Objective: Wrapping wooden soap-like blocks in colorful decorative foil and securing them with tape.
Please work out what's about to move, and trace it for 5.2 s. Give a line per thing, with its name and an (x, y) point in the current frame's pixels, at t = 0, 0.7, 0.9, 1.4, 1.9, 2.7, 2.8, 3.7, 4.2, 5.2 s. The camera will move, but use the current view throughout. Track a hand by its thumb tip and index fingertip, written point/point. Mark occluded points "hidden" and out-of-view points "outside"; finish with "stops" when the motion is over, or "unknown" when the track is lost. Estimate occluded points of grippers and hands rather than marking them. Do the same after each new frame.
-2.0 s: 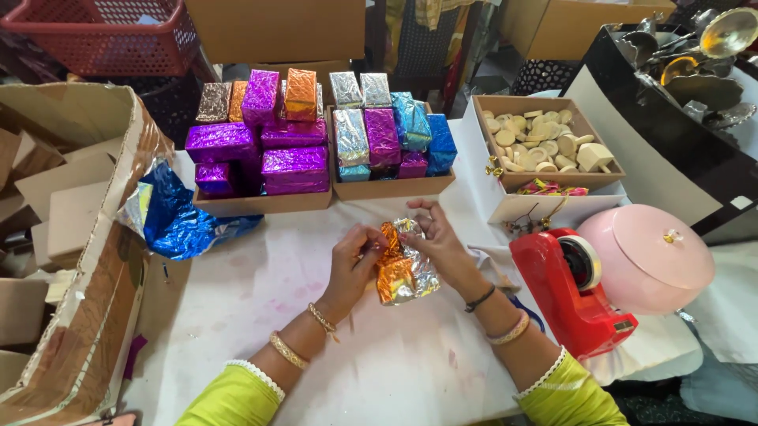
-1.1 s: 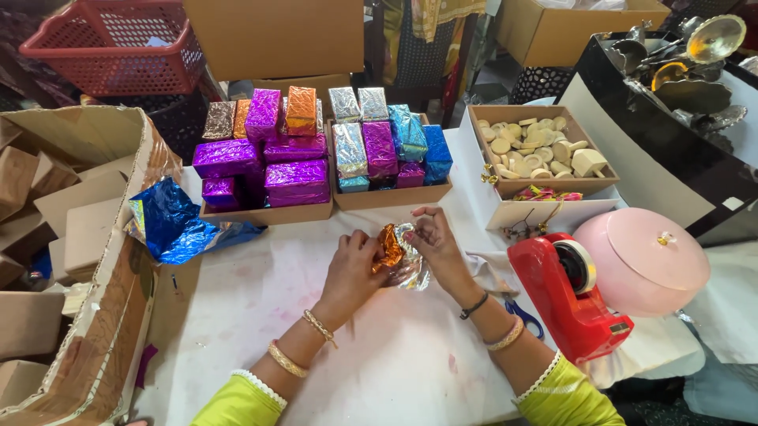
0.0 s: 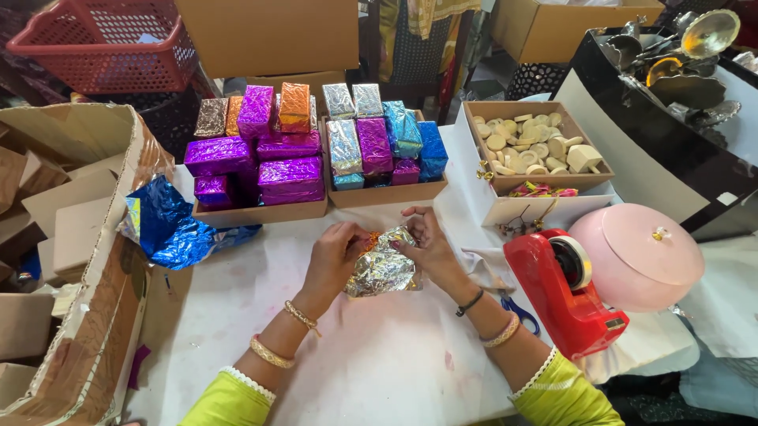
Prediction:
left hand: (362, 241)/(360, 236) (373, 245)/(367, 239) (370, 245)/(367, 240) (383, 261)/(381, 244) (351, 243)/(353, 233) (349, 230)/(344, 224) (350, 234)/(347, 218) (358, 246)/(362, 237) (367, 249)/(367, 242) (365, 252)/(366, 241)
right hand: (394, 245)/(404, 215) (384, 256)/(396, 219) (384, 256)/(395, 218) (392, 247)/(401, 213) (395, 250)/(398, 215) (392, 239)/(398, 216) (389, 241)/(396, 218) (392, 236)/(394, 220) (393, 239)/(394, 221) (389, 243)/(390, 228)

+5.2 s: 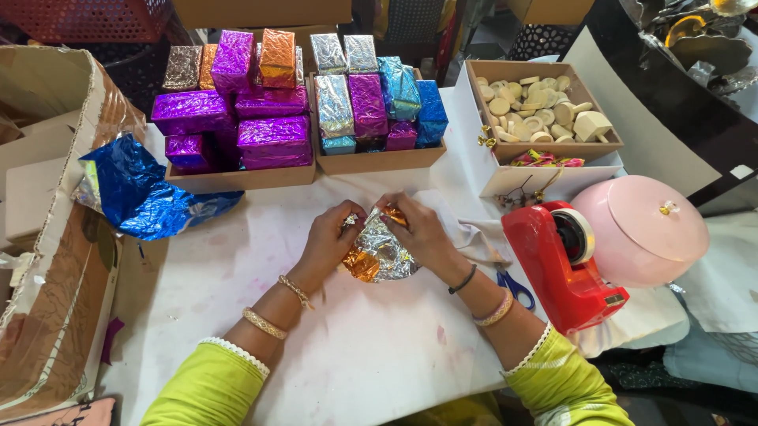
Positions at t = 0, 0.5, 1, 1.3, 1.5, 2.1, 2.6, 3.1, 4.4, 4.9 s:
left hand: (359, 226)/(361, 215) (358, 225)/(359, 214) (358, 223)/(360, 213) (369, 223)/(367, 214) (369, 224)/(366, 218) (368, 223)/(362, 216) (364, 214)/(360, 198) (372, 222)/(368, 217) (363, 231)/(365, 234) (366, 221)/(365, 217)
right hand: (385, 217)/(387, 202) (374, 234)/(372, 217) (395, 208)/(397, 191) (391, 207)/(401, 187) (396, 201)/(405, 184) (403, 194)/(414, 179) (394, 204)/(401, 190) (391, 207)/(398, 191) (389, 229)/(397, 199) (398, 214)/(405, 185)

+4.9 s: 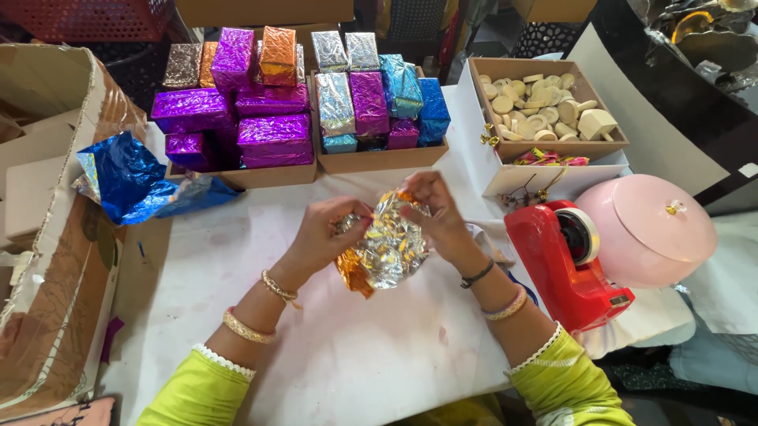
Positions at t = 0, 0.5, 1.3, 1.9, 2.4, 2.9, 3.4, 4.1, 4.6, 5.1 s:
orange and silver foil sheet: (381, 245) (374, 210) (378, 220) (378, 225) (366, 221) (374, 198) (360, 227) (361, 248) (359, 248) (363, 240)
left hand: (368, 222)/(367, 218) (353, 211)/(357, 198) (363, 214)/(363, 202) (368, 211)/(363, 209) (335, 183)/(337, 188) (314, 188)/(311, 165) (311, 180)/(308, 171) (361, 213)/(353, 212) (351, 212)/(346, 210) (346, 209)/(343, 205)
right hand: (400, 215)/(407, 186) (461, 165)/(467, 162) (405, 222)/(401, 214) (399, 232)/(394, 227) (409, 213)/(408, 201) (442, 175)/(439, 174) (418, 194)/(418, 188) (398, 202)/(388, 206) (402, 200)/(392, 206) (405, 204)/(399, 212)

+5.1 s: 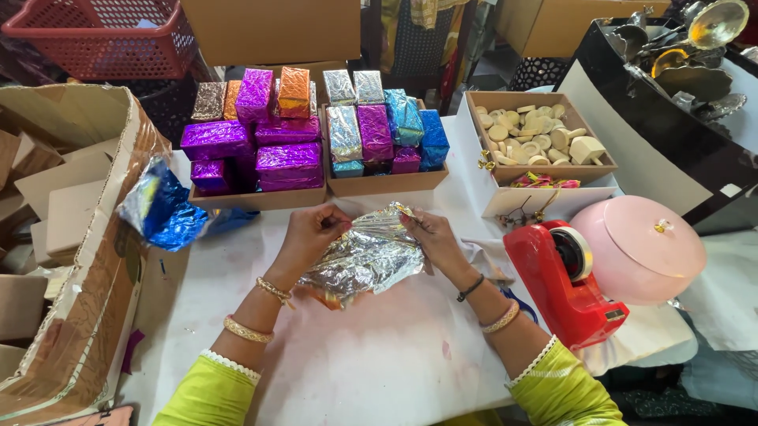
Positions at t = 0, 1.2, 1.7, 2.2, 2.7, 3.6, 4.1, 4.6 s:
orange and silver foil sheet: (366, 256) (369, 245) (370, 246) (369, 249) (368, 249) (366, 254) (362, 277) (363, 258)
left hand: (350, 227)/(347, 223) (338, 218)/(336, 213) (345, 224)/(339, 220) (340, 216)/(332, 217) (335, 214)/(327, 215) (333, 214)/(321, 220) (347, 235)/(339, 235) (338, 226)/(325, 228)
right hand: (406, 221)/(401, 229) (412, 210)/(409, 220) (409, 214)/(407, 222) (401, 217)/(408, 225) (407, 220)/(408, 225) (404, 221)/(412, 223) (384, 245)/(380, 240) (403, 215)/(412, 221)

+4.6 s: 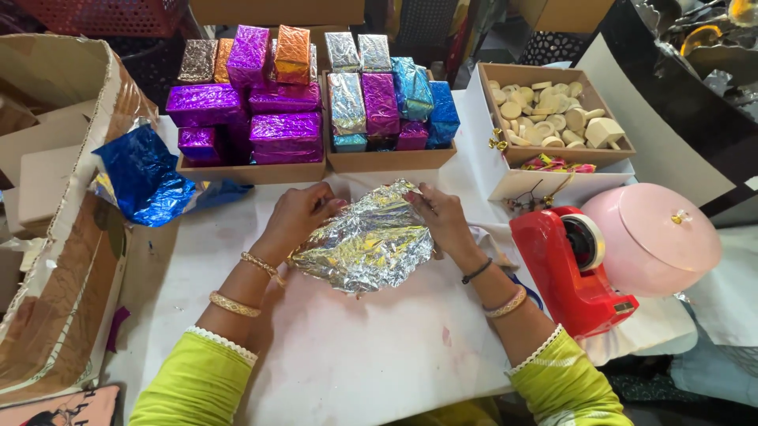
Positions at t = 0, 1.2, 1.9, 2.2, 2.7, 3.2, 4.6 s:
orange and silver foil sheet: (367, 240) (382, 235) (389, 217) (378, 222) (372, 238) (372, 251) (374, 278)
left hand: (343, 205)/(329, 207) (367, 208)/(354, 207) (342, 256)/(331, 245) (373, 215)/(351, 213) (371, 270)/(370, 241) (364, 222)/(352, 205) (379, 239)/(380, 211)
right hand: (411, 197)/(420, 203) (419, 196)/(419, 202) (437, 181)/(432, 179) (429, 188)/(425, 180) (409, 204)/(411, 198) (411, 203)/(410, 198) (382, 240)/(390, 230)

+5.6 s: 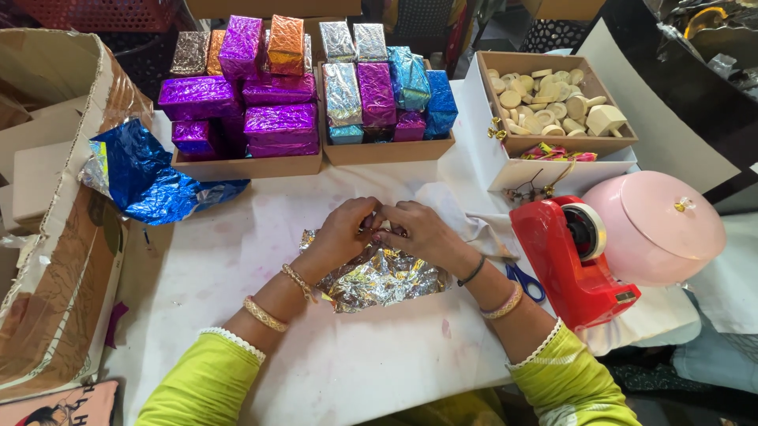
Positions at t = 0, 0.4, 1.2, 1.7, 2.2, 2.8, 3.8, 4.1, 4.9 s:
right hand: (379, 238)/(380, 224) (380, 237)/(379, 225) (386, 224)/(382, 215) (388, 219)/(387, 213) (385, 221)/(387, 213) (385, 218)/(388, 213) (381, 226)/(386, 216) (381, 226)/(386, 216) (394, 208)/(398, 207)

